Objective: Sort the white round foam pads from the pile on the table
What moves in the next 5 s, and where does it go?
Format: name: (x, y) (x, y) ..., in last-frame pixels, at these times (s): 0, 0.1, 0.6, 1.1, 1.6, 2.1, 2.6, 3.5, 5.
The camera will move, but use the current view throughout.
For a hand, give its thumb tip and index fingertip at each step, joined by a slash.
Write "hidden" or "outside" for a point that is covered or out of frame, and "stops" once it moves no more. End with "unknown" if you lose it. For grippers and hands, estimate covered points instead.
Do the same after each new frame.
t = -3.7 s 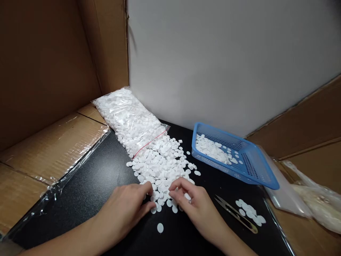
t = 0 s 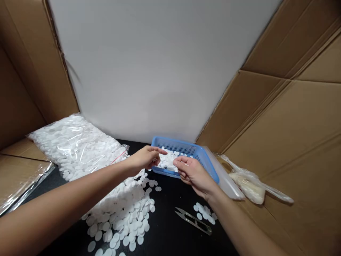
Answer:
metal thread snips: (194, 221) (194, 221) (194, 221) (194, 221) (194, 221) (191, 223) (191, 219) (175, 218) (175, 219)
small bunch of white foam pads: (177, 165) (180, 160) (181, 158) (176, 162) hidden hidden hidden hidden hidden
left hand: (163, 151)/(167, 155) (169, 148)/(169, 148) (177, 160)/(175, 159) (169, 164)/(171, 147) (146, 178)/(151, 179) (105, 255)/outside outside (119, 222)/(111, 231) outside
right hand: (170, 159)/(176, 165) (173, 154)/(178, 160) (177, 152)/(182, 158) (175, 158)/(178, 165) (189, 183)/(189, 184) (194, 224)/(192, 222) (188, 218)/(193, 225) (170, 217)/(172, 229) (171, 219)/(173, 231)

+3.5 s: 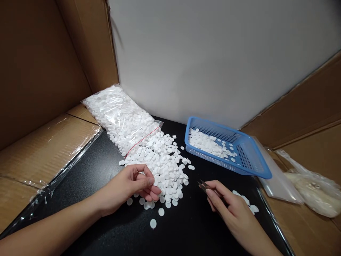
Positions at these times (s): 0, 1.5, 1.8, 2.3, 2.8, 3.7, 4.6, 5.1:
white round foam pad: hidden (149, 206) (155, 204) (158, 183) (154, 182) (154, 223) stops
left hand: (162, 178)/(152, 183) (148, 202)/(153, 208) (157, 207)/(152, 206) (163, 183)/(160, 181) (159, 177)/(153, 187) (154, 231)/(151, 232) (139, 170)/(143, 175) (136, 173)/(137, 178)
right hand: (205, 187)/(204, 197) (205, 189)/(204, 198) (205, 188)/(203, 197) (203, 189)/(202, 197) (202, 190)/(199, 196) (201, 189)/(192, 184) (204, 185)/(200, 179) (206, 185)/(203, 175)

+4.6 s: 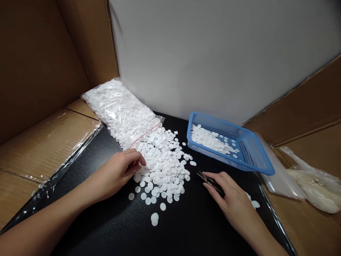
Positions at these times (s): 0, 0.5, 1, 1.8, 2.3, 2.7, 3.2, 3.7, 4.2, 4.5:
handful of white foam pads: hidden hidden hidden hidden (167, 215) (173, 201) (169, 198) (173, 198) hidden hidden
left hand: (141, 166)/(144, 170) (138, 168)/(138, 174) (138, 193)/(139, 198) (130, 202)/(128, 205) (148, 186)/(147, 189) (141, 195)/(138, 195) (145, 190)/(141, 196) (141, 180)/(133, 178) (137, 194)/(136, 191) (139, 187)/(136, 194)
right hand: (205, 181)/(201, 175) (208, 180)/(205, 171) (167, 203)/(161, 207) (162, 210)/(159, 216) (166, 207)/(170, 219) (161, 201)/(157, 204) (157, 194)/(155, 204) (163, 177)/(166, 196) (157, 193)/(152, 191) (159, 189)/(156, 196)

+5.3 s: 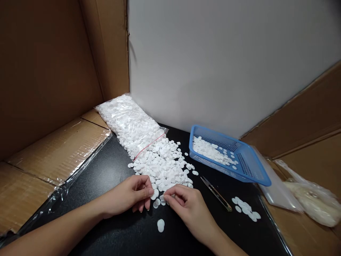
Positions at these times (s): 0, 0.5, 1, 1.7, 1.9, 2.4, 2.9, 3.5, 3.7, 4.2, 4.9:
handful of white foam pads: (174, 197) (184, 205) (171, 199) (178, 202) (180, 203) (184, 201) (188, 199) hidden hidden hidden hidden
left hand: (163, 191)/(150, 197) (154, 187)/(149, 185) (153, 198)/(152, 198) (151, 189)/(144, 190) (152, 198)/(154, 197) (157, 202)/(154, 209) (158, 181)/(148, 185) (147, 209)/(144, 202) (145, 207)/(141, 208) (150, 184)/(146, 187) (150, 196)/(150, 195)
right hand: (165, 194)/(164, 203) (173, 185)/(178, 204) (164, 197)/(163, 205) (167, 201)/(167, 207) (173, 196)/(180, 200) (164, 226)/(162, 226) (183, 205)/(187, 200) (171, 234)/(170, 236) (172, 234)/(171, 235) (167, 209)/(178, 214) (158, 196)/(156, 195)

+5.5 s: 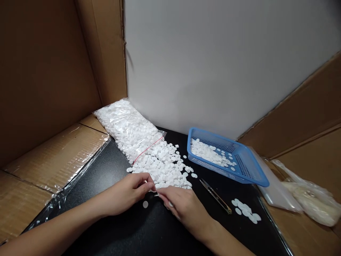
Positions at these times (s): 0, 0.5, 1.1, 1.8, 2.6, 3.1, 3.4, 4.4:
handful of white foam pads: (170, 203) (171, 188) (165, 190) (159, 188) (157, 191) (161, 201) (156, 197) (182, 174)
left hand: (161, 182)/(154, 193) (171, 181)/(169, 200) (171, 186)/(168, 200) (163, 178)/(164, 185) (164, 176)/(165, 183) (166, 191)/(171, 180) (162, 184)/(167, 180) (180, 147)/(193, 148)
right hand: (161, 193)/(156, 196) (163, 188)/(162, 189) (165, 180)/(168, 190) (169, 192)/(165, 200) (168, 187)/(160, 190) (162, 191)/(161, 199) (162, 197)/(159, 206) (183, 144)/(181, 163)

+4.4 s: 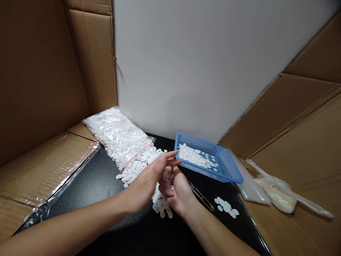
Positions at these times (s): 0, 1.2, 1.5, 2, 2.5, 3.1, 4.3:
loose pile of white foam pads: (147, 165) (151, 175) (152, 182) (152, 181) (154, 180) stops
left hand: (164, 152)/(177, 153) (140, 251)/(159, 210) outside/(149, 240) outside/(163, 224) outside/(158, 238) outside/(166, 241) outside
right hand: (170, 150)/(169, 168) (168, 226)/(152, 205) (164, 254)/(151, 243) outside/(157, 223) outside/(158, 255) outside/(168, 248) (187, 253)/outside

